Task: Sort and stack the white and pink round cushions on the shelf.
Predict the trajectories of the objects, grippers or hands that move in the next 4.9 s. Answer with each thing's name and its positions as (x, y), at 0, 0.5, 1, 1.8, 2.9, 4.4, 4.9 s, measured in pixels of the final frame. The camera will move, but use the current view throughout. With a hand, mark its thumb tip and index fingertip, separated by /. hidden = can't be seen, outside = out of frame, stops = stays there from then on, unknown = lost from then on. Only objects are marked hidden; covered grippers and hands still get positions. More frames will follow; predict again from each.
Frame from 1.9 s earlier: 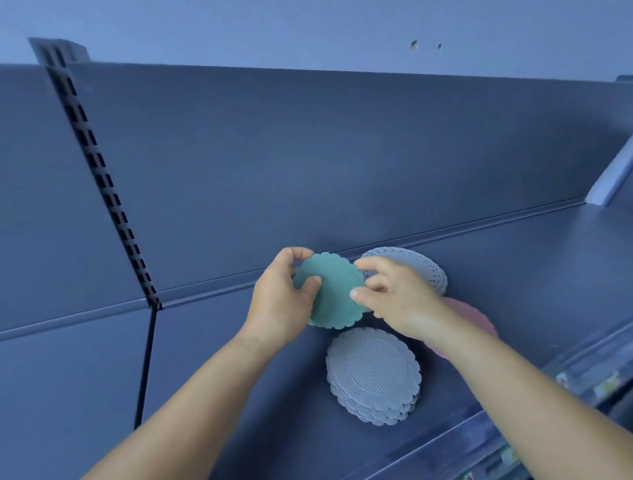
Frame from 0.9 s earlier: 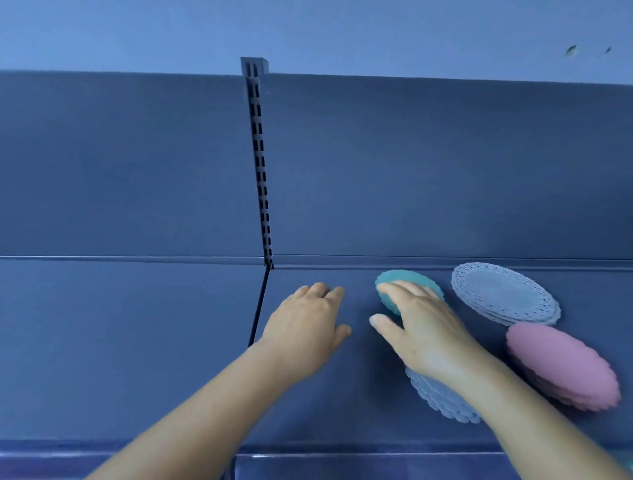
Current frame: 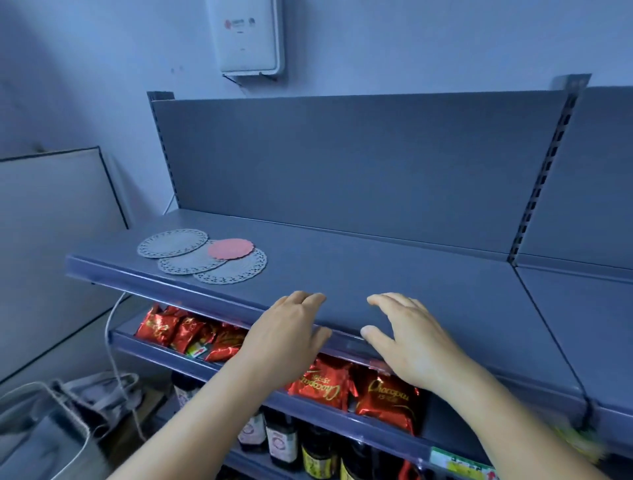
pink scalloped coaster: (230, 248) (230, 248) (228, 248) (239, 250) (570, 326) outside outside
gray lace-edged mat: (172, 242) (172, 242) (172, 236) (184, 234) (485, 276) outside outside
left hand: (333, 317)/(329, 278) (223, 277)/(220, 249) (183, 246)/(170, 239) (168, 230)/(166, 216) (455, 259)/(465, 246) outside outside
right hand: (360, 317)/(365, 282) (253, 276)/(261, 252) (224, 244)/(233, 225) (241, 237)/(241, 230) (613, 306)/(602, 300) outside outside

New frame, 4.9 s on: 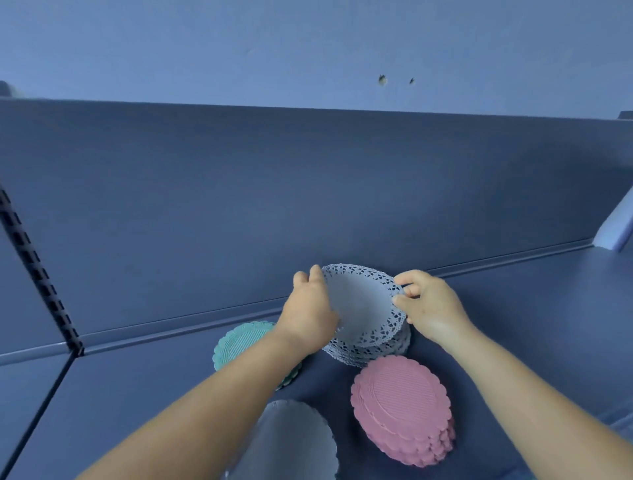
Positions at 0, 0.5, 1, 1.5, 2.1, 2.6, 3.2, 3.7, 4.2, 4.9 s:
gray lace-edged mat: (360, 304) (359, 318) (358, 322) (358, 322) (358, 322) (358, 322) (358, 322) (358, 322) (358, 322) hidden
gray lace-edged mat: hidden hidden hidden hidden hidden hidden hidden hidden outside (190, 374)
gray lace-edged mat: hidden hidden hidden hidden hidden hidden hidden hidden outside (293, 422)
left hand: (330, 313)/(323, 286) (333, 321)/(321, 309) (133, 385)/(130, 328) outside unknown
right hand: (396, 296)/(392, 280) (382, 311)/(382, 286) (180, 368)/(197, 317) outside unknown

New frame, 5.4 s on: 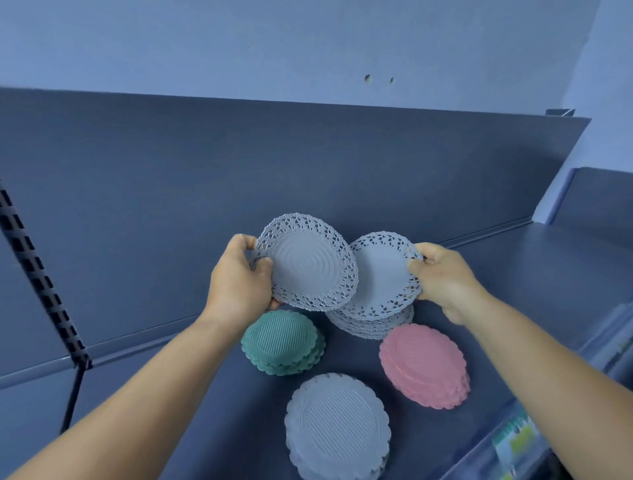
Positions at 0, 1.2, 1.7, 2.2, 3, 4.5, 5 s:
gray lace-edged mat: (306, 261) (369, 295) stops
stack of pink coasters: (424, 366) (424, 366) (425, 362) (422, 357) (551, 270) (557, 260) (546, 255)
left hand: (265, 255)/(265, 248) (367, 292)/(344, 298) (420, 352)/(391, 355) (428, 370)/(424, 366) (570, 263)/(560, 248) (583, 253)/(581, 238) (576, 242)/(573, 249)
right hand: (413, 266)/(395, 259) (417, 283)/(403, 274) (449, 371)/(446, 363) (456, 381)/(439, 349) (582, 266)/(565, 250) (608, 254)/(587, 233) (593, 239)/(591, 244)

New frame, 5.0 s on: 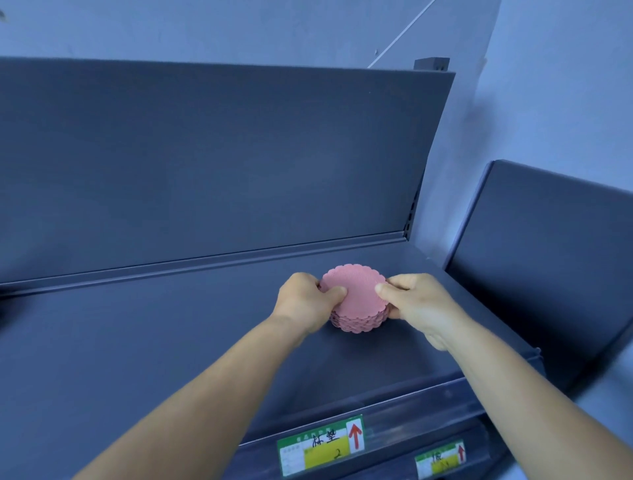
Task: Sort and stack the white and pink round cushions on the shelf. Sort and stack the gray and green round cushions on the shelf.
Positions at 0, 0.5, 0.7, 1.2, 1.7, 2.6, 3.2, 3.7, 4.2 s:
stack of pink coasters: (355, 297) (358, 306) (358, 306) (369, 301) stops
left hand: (341, 290)/(326, 302) (345, 295)/(326, 306) (345, 294)/(324, 306) (270, 315)/(255, 288) outside outside outside outside outside
right hand: (374, 288)/(370, 297) (380, 295)/(400, 310) (381, 293)/(402, 311) (295, 310)/(304, 272) outside outside outside outside outside

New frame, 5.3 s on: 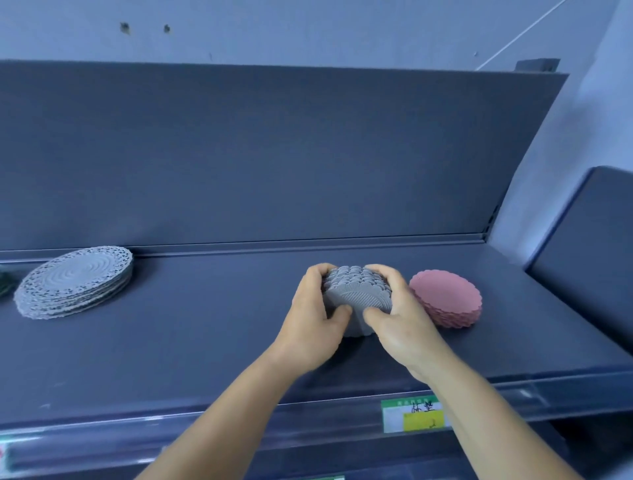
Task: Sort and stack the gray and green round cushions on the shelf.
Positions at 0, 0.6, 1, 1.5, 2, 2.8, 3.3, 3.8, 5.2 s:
stack of green coasters: outside outside outside outside outside outside outside outside (16, 315)
left hand: (345, 305)/(348, 275) (329, 296)/(340, 265) (341, 282)/(333, 272) (340, 283)/(332, 298) (318, 285)/(308, 289) outside outside outside (8, 299)/(25, 279)
right hand: (368, 311)/(360, 266) (375, 303)/(373, 265) (378, 304)/(385, 276) (377, 301)/(381, 294) (346, 299)/(353, 265) outside/(19, 316) outside outside (33, 282)/(42, 274)

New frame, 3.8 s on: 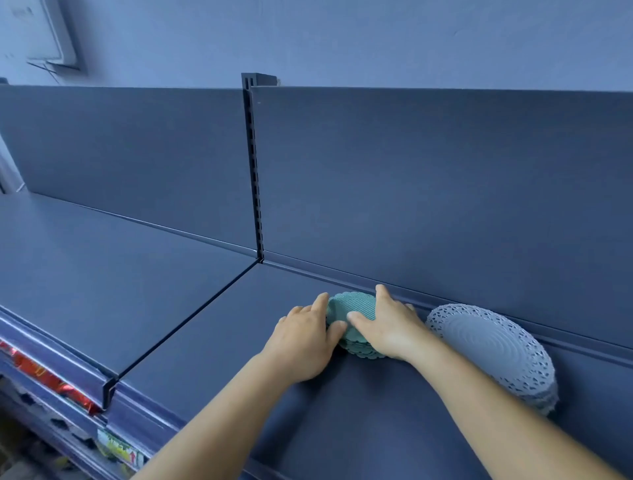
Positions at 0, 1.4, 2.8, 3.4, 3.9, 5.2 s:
stack of green coasters: (355, 322) (585, 458) outside outside outside outside
left hand: (344, 317)/(329, 294) (562, 423)/(574, 397) outside outside outside (463, 352)/(438, 317)
right hand: (349, 309)/(378, 287) outside/(629, 409) outside outside outside (501, 360)/(554, 343)

